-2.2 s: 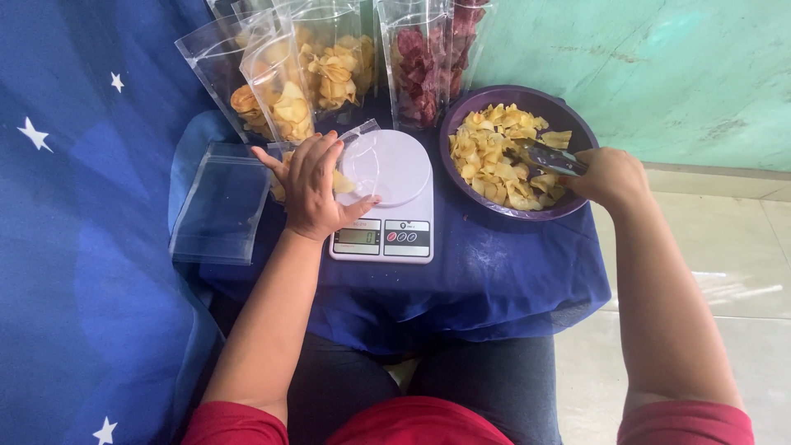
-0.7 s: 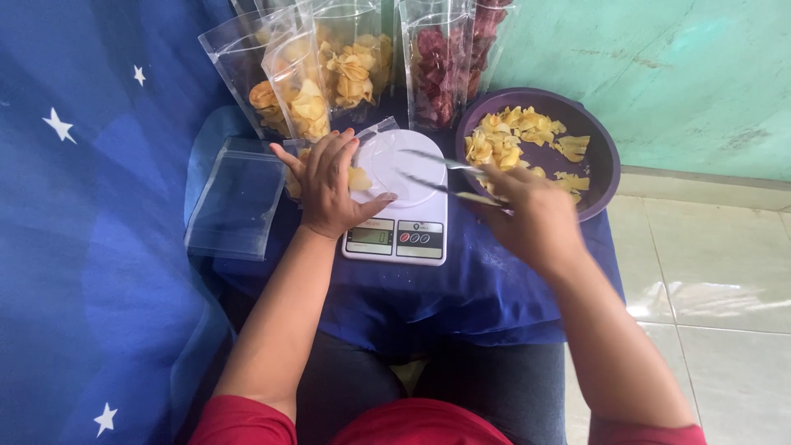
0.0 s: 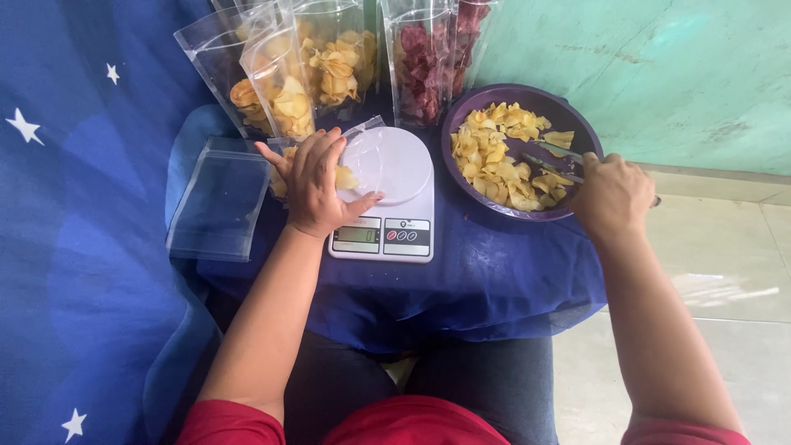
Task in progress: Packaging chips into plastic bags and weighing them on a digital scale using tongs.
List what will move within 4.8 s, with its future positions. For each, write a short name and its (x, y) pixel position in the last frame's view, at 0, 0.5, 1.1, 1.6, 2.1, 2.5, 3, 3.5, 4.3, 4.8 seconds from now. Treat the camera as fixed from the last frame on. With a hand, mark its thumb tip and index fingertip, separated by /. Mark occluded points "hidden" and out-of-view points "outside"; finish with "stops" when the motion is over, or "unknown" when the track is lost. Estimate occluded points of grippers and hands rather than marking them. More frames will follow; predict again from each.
metal tongs: (569, 167) (568, 148) (565, 151) (499, 141) (434, 170) (437, 161) (520, 132) (555, 170) (549, 173) (555, 165)
right hand: (588, 188)/(590, 174) (582, 164)/(579, 153) (570, 168)/(577, 157) (528, 167)/(532, 149) (470, 185)/(461, 160) (472, 165)/(464, 155) (538, 155)/(545, 119) (572, 193)/(573, 171) (582, 197)/(566, 170) (568, 190)/(571, 152)

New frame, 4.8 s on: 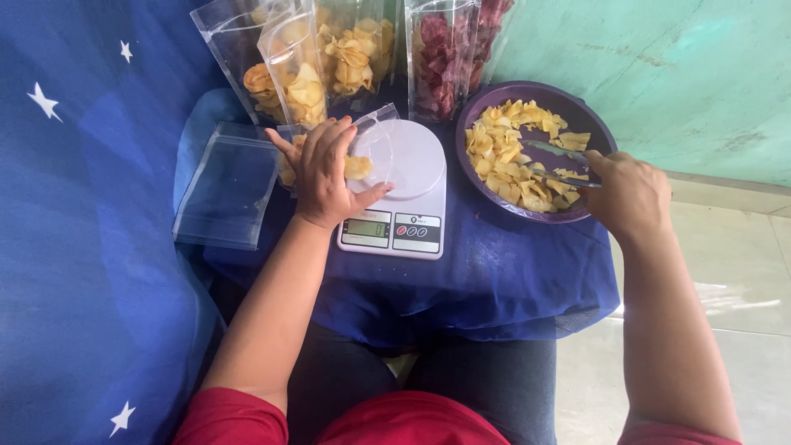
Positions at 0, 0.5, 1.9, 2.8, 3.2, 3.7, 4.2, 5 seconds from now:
metal tongs: (569, 167) (572, 167) (602, 154) (585, 170) (587, 172) (586, 172) (586, 170) (577, 154)
clear pouch of yellow chips: (342, 150) (343, 149) (261, 134) (295, 136) (317, 95) (397, 115) (383, 103) (345, 124)
left hand: (392, 185)/(353, 130) (393, 186)/(353, 130) (274, 162)/(230, 113) (325, 186)/(297, 161) (360, 160)/(345, 135) (387, 170)/(363, 119) (396, 160)/(373, 122) (331, 158)/(313, 136)
right hand: (581, 193)/(586, 154) (589, 185)/(591, 163) (576, 193)/(586, 167) (554, 209)/(564, 192) (558, 211)/(569, 192) (556, 210)/(576, 183) (555, 207)/(578, 178) (585, 186)/(605, 164)

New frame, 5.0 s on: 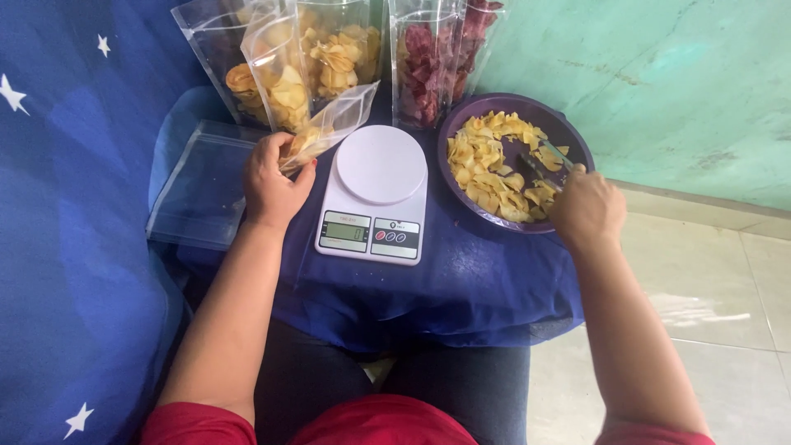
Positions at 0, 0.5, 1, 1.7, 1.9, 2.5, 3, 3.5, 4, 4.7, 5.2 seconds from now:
metal tongs: (554, 168) (559, 167) (561, 141) (419, 140) (408, 151) (552, 168) (546, 161) (563, 139) (441, 116) (451, 107) (498, 173)
clear pouch of yellow chips: (326, 129) (333, 133) (334, 134) (334, 135) (338, 143) (305, 118) (304, 119) (325, 122) (326, 131) (309, 114) (366, 108)
left hand: (311, 161)/(293, 139) (312, 163)/(296, 135) (311, 162)/(299, 140) (308, 162)/(298, 139) (311, 163)/(302, 144) (312, 159)/(285, 138) (313, 157)/(285, 137) (316, 159)/(297, 138) (321, 163)/(299, 137) (316, 152)/(285, 126) (371, 162)/(341, 118)
right hand: (560, 199)/(579, 179) (571, 191)/(581, 187) (578, 173)/(591, 177) (489, 158)/(455, 125) (467, 163)/(447, 144) (574, 203)/(583, 182) (578, 186)/(562, 161) (569, 167)/(578, 150) (470, 143)/(469, 102) (471, 152)/(476, 100) (488, 197)/(524, 167)

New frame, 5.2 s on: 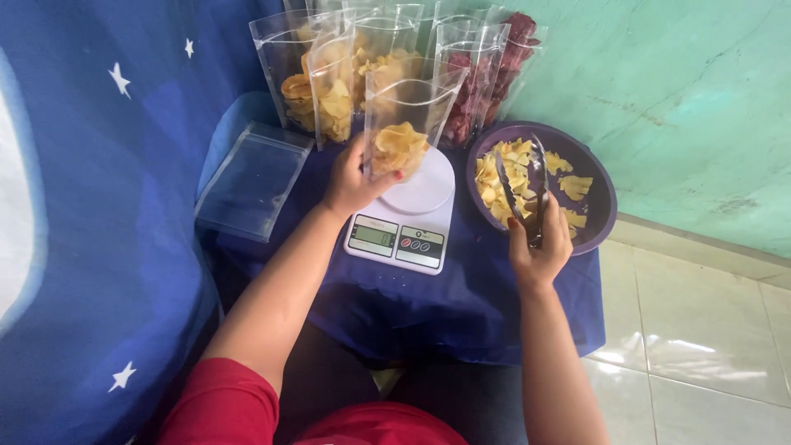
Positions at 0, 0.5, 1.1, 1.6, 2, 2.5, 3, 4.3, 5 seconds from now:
metal tongs: (525, 195) (546, 195) (529, 197) (527, 200) (526, 202) (522, 203) (516, 203) stops
clear pouch of yellow chips: (407, 124) (407, 128) (408, 128) (278, 94) (239, 101) (269, 115) (266, 106) (362, 95) (374, 96)
clear pouch of pale yellow chips: (331, 91) (331, 91) (331, 91) (331, 91) (331, 91) (331, 91) (331, 91) (331, 91) (307, 84)
left hand: (406, 174)/(382, 131) (373, 158)/(368, 133) (376, 154)/(383, 142) (274, 146)/(279, 131) (227, 148)/(232, 136) (250, 157)/(254, 147) (249, 151)/(252, 145) (345, 137)/(340, 139) (305, 126)/(301, 132)
right hand: (513, 217)/(551, 191) (525, 222)/(562, 198) (514, 222)/(551, 200) (511, 224)/(549, 200) (512, 226)/(550, 202) (510, 227)/(544, 203) (506, 228)/(540, 204) (501, 233)/(533, 208) (500, 233)/(532, 209)

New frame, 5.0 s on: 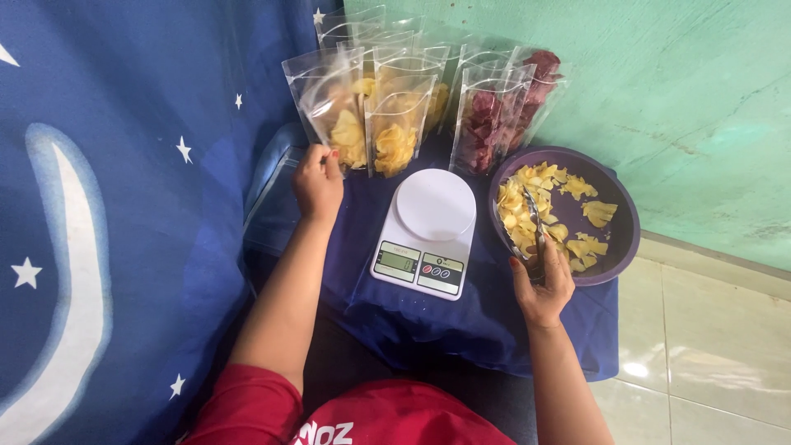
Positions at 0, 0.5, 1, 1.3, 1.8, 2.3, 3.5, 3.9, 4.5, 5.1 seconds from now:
clear pouch of yellow chips: (399, 126) (399, 126) (399, 126) (401, 121) (336, 89) (348, 95) (339, 105) stops
clear pouch of pale yellow chips: (337, 121) (351, 178) (353, 173) (353, 173) (353, 173) (353, 173) (395, 128) (401, 113) stops
left hand: (334, 152)/(331, 159) (338, 208)/(333, 212) (346, 156)/(346, 141) (381, 157)/(377, 146) (328, 134)/(325, 135) (326, 132)/(322, 129) (375, 143)/(376, 142) (348, 177)/(327, 162) (333, 194)/(305, 179) (303, 194)/(306, 186)

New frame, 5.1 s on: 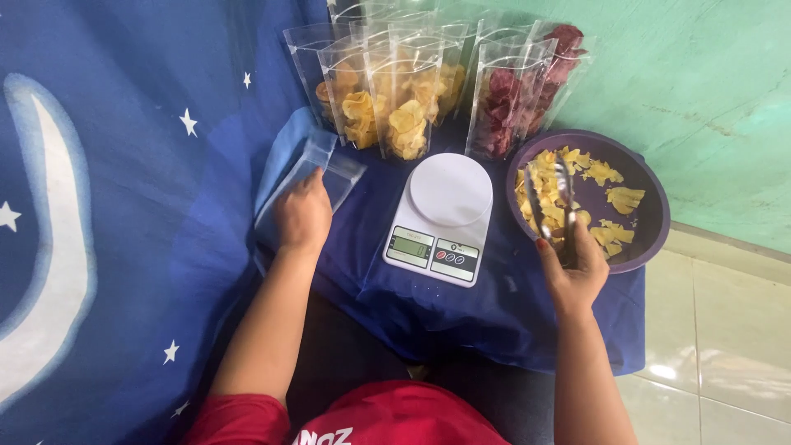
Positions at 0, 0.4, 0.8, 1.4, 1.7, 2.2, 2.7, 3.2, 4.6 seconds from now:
metal tongs: (551, 210) (518, 156) (489, 124) (454, 156) (441, 166) (510, 131) (565, 161) (565, 200) (565, 200)
empty clear zip pouch: (300, 183) (376, 136) (444, 130) (447, 159) (431, 164) (425, 148) (421, 148) (417, 154) (445, 177)
left hand: (315, 180)/(318, 173) (387, 161)/(385, 176) (430, 142)/(436, 143) (465, 199)/(441, 154) (457, 213)/(446, 126) (458, 199)/(430, 109) (461, 191)/(434, 112) (458, 196)/(417, 150) (470, 222)/(462, 167)
right hand: (540, 240)/(575, 217) (523, 188)/(535, 164) (486, 173)/(491, 138) (470, 199)/(467, 169) (458, 204)/(454, 174) (521, 175)/(518, 155) (567, 193)/(589, 181) (575, 191)/(594, 212) (451, 205)/(462, 168)

